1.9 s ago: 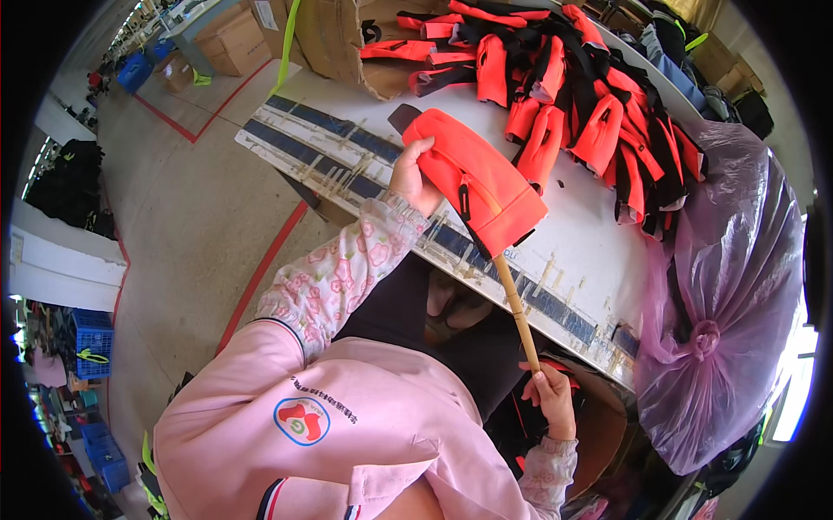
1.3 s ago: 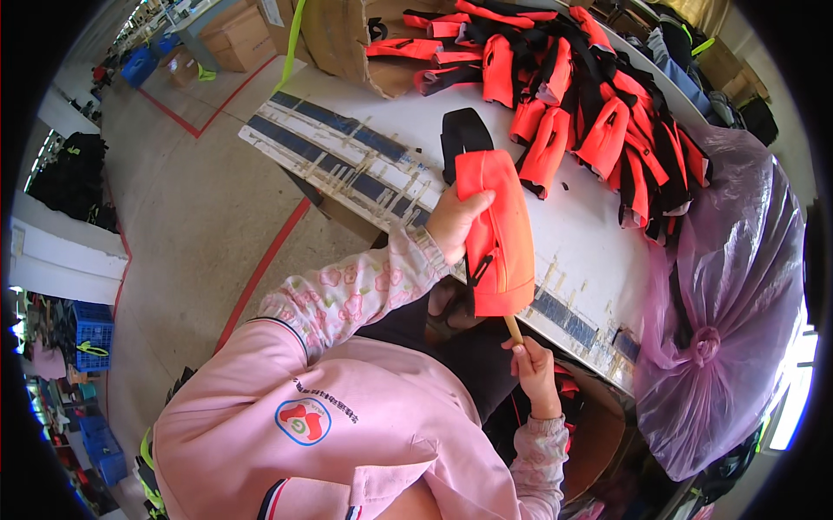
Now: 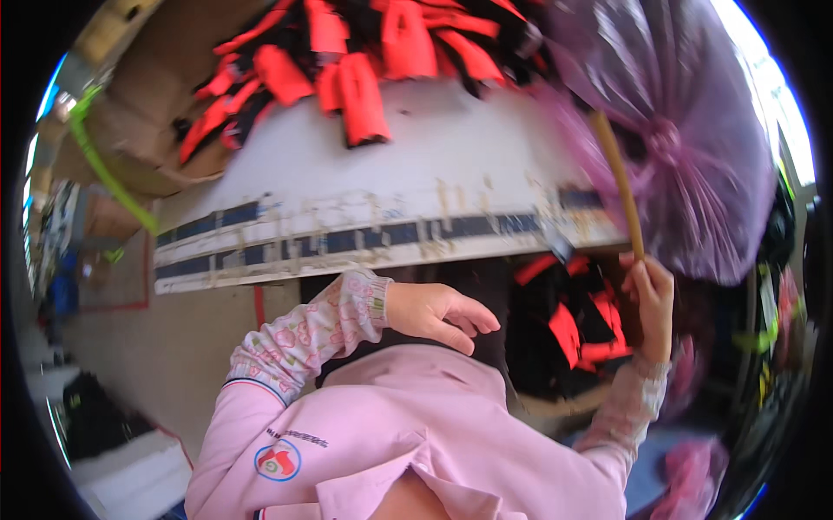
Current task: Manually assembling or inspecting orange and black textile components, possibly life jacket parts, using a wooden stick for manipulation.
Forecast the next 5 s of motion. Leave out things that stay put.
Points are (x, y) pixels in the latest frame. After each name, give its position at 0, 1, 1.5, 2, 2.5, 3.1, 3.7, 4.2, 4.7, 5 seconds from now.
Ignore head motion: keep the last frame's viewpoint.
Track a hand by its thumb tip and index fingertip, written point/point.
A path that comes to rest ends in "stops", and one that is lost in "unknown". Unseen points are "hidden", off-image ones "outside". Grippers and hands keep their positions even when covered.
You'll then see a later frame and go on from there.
wooden stick: (621, 185) (529, 163) (529, 163) (529, 163) (529, 163) (529, 163) (529, 163) (529, 163) (532, 149) (503, 186)
orange and black zippered pouch: hidden (313, 146) (371, 242) (354, 222) (352, 224) (352, 225) (337, 238) (365, 240) (364, 226) (366, 226)
left hand: (468, 350)/(492, 326) (316, 196)/(319, 187) (384, 304)/(387, 289) (352, 266)/(370, 266) (363, 276)/(367, 267) (364, 267)/(376, 260) (366, 266)/(384, 266) (373, 267)/(394, 266) (378, 265)/(396, 260) (381, 265)/(399, 262)
right hand: (638, 266)/(626, 265) (412, 210)/(404, 173) (418, 275)/(389, 239) (388, 269)/(368, 223) (383, 277)/(365, 228) (391, 273)/(368, 231) (310, 248)/(316, 191) (344, 231)/(344, 188) (583, 201)/(583, 187) (562, 254)/(557, 252)

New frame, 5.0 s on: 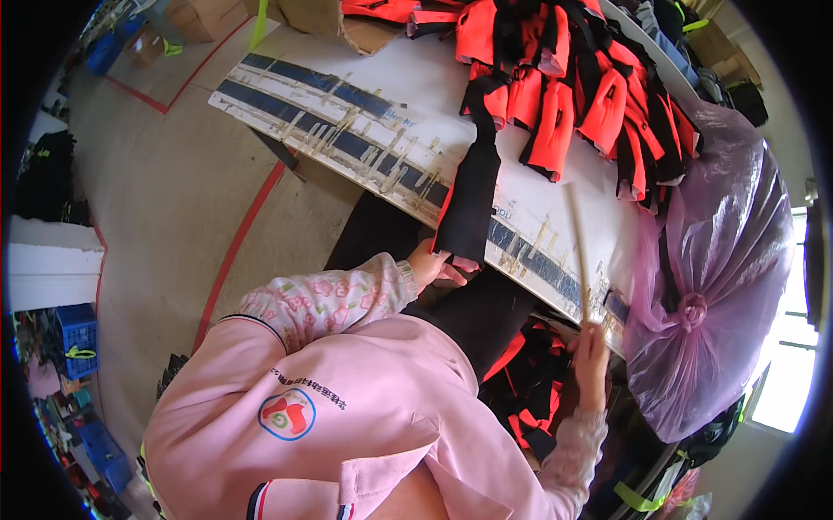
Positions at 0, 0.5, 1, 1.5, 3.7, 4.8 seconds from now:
wooden stick: (579, 257) (495, 323) (479, 290) (489, 293) (516, 276) (475, 329)
orange and black zippered pouch: (469, 203) (478, 211) (468, 215) (467, 205) (420, 118) (456, 203)
left hand: (458, 243)/(467, 250) (463, 256)/(474, 261) (467, 272)/(474, 279) (468, 255)/(477, 266) (424, 174)/(444, 180) (457, 252)/(467, 259)
right hand: (586, 335)/(582, 331) (511, 371)/(505, 372) (481, 303)/(475, 307) (494, 314)/(485, 319) (547, 335)/(549, 334) (486, 392)/(474, 406)

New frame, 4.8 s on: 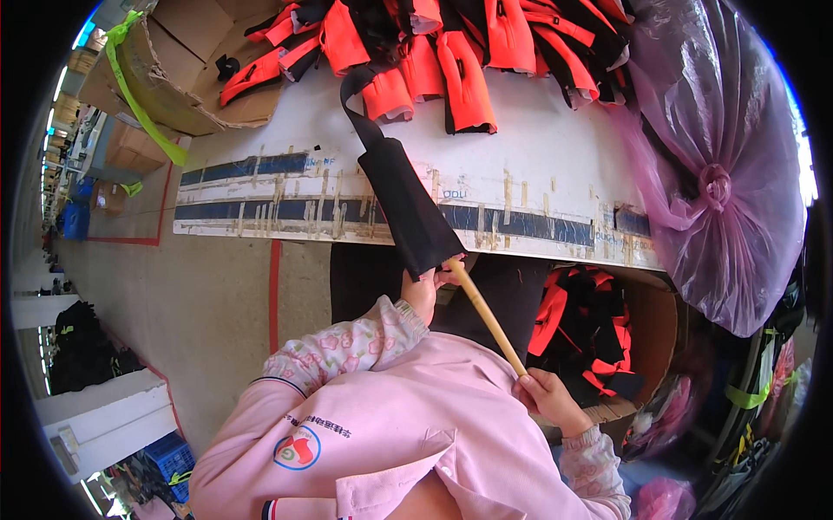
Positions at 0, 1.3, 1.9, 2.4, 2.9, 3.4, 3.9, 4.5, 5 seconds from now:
wooden stick: (488, 318) (449, 275) (484, 285) (585, 179) stops
orange and black zippered pouch: (410, 208) (432, 205) (371, 177) (389, 181) (390, 183) (398, 175) (383, 169) (401, 178) (404, 184)
dark gray foam insert: hidden hidden hidden hidden hidden (641, 161) (461, 275) (433, 245) (417, 251)
left hand: (435, 253)/(450, 254) (446, 274)/(453, 262) (397, 231)/(418, 235) (402, 228)/(418, 237) (409, 232)/(427, 243) (421, 223)/(441, 223) (411, 211)/(425, 209) (436, 233)/(447, 226) (432, 232)/(436, 215)
right hand: (525, 376)/(518, 393) (442, 280)/(438, 294) (541, 325)/(547, 322) (661, 152)/(658, 150) (669, 134)/(667, 125) (648, 173)/(643, 152) (493, 283)/(498, 258) (475, 235)/(449, 213) (435, 253)/(426, 227)

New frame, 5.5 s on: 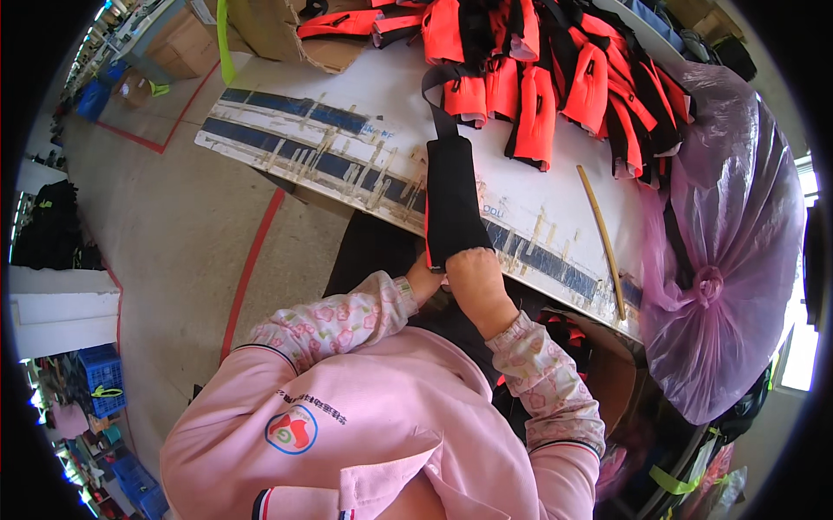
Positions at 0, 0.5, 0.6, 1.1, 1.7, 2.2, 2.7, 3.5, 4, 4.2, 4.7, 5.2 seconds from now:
orange and black zippered pouch: (454, 201) (454, 205) (453, 205) (452, 190) (458, 202) (433, 195) (431, 192) (419, 184) (422, 188) (423, 186) (462, 194) (465, 164)
left hand: (456, 260)/(461, 244) (461, 267)/(463, 250) (454, 277)/(457, 261) (458, 265)/(460, 261) (463, 265)/(470, 260) (443, 247)/(448, 230) (434, 257)/(441, 256) (412, 238)/(416, 229) (406, 235)/(416, 238) (408, 232)/(417, 233) (429, 188)/(472, 177) (476, 148)/(477, 141)
right hand: (450, 278)/(459, 274) (443, 272)/(441, 265) (444, 270)/(440, 261) (440, 250)/(439, 238) (445, 276)/(445, 268) (429, 261)/(428, 253) (414, 254)/(412, 246) (426, 259)/(416, 226) (423, 265)/(416, 233) (425, 259)/(417, 231) (502, 246)/(502, 220) (607, 290)/(613, 277)

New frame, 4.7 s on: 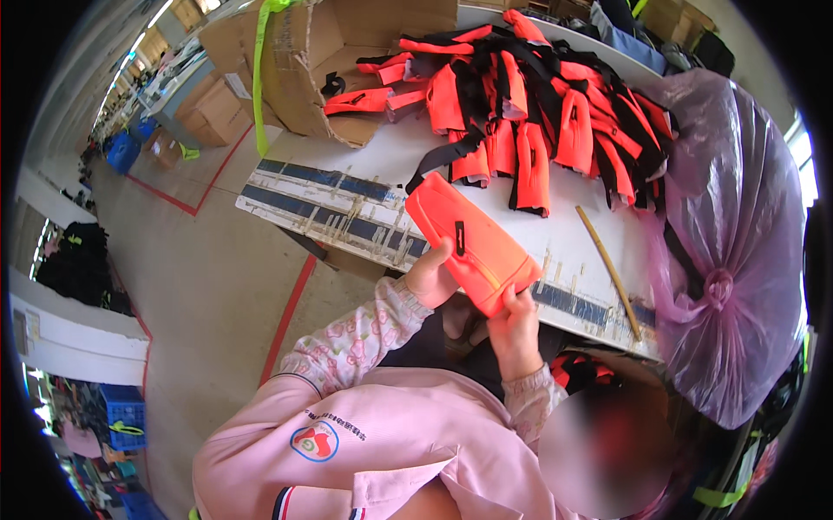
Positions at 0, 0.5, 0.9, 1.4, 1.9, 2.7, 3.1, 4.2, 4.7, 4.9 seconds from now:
wooden stick: (609, 270) (606, 258) (612, 258) (529, 310) (523, 321) (514, 311) (524, 308) (499, 266) (602, 257) (604, 255)
orange and black zippered pouch: (471, 243) (471, 217) (461, 198) (465, 197) (480, 226) (468, 208) (460, 204) (617, 401) hidden hidden
left hand: (442, 239)/(479, 228) (478, 203)/(479, 197) (447, 175)/(455, 168) (446, 175)/(455, 168) (487, 219)/(487, 210) (475, 201)/(475, 190) (461, 198)/(463, 186) (557, 424)/(572, 410) (535, 209)/(546, 180) (510, 183)/(523, 159)
right hand: (511, 284)/(509, 262) (620, 317)/(624, 303) (635, 317)/(638, 303) (567, 363)/(560, 361) (533, 345)/(527, 340) (523, 334)/(517, 329) (536, 343)/(531, 338) (523, 340)/(525, 334) (621, 313)/(628, 305) (615, 309)/(626, 298)

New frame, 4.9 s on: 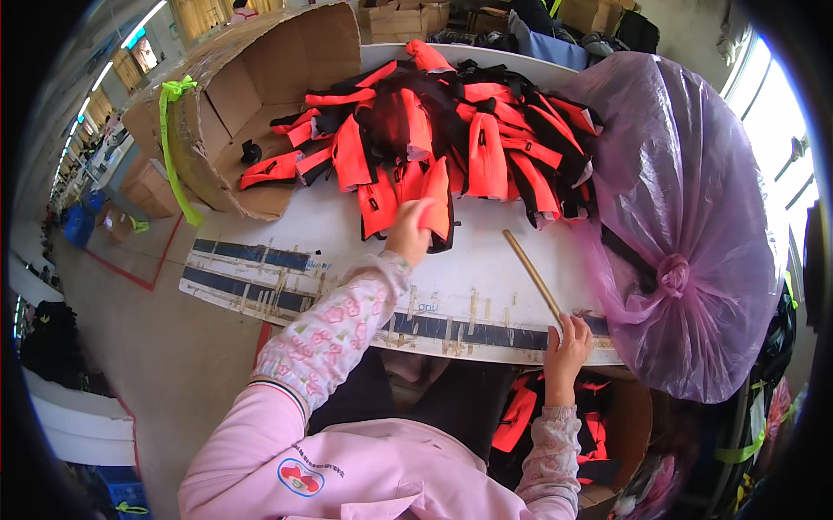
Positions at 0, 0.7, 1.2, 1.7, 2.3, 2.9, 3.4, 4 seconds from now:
wooden stick: (535, 279) (538, 297) stops
orange and black zippered pouch: (437, 201) (436, 319) (429, 313) (426, 309) (419, 308) stops
left hand: (423, 229)/(431, 201) (420, 374)/(425, 358) (423, 361)/(429, 358) (420, 357)/(435, 360) (418, 354)/(426, 355) (416, 343)/(423, 347) (409, 347)/(422, 352) (413, 347)/(432, 353)
right hand: (558, 330)/(568, 317) (451, 375)/(443, 341) (457, 359)/(439, 335) (451, 356)/(431, 334) (442, 355)/(432, 330) (440, 349)/(429, 323) (435, 347)/(427, 318) (433, 353)/(430, 319)

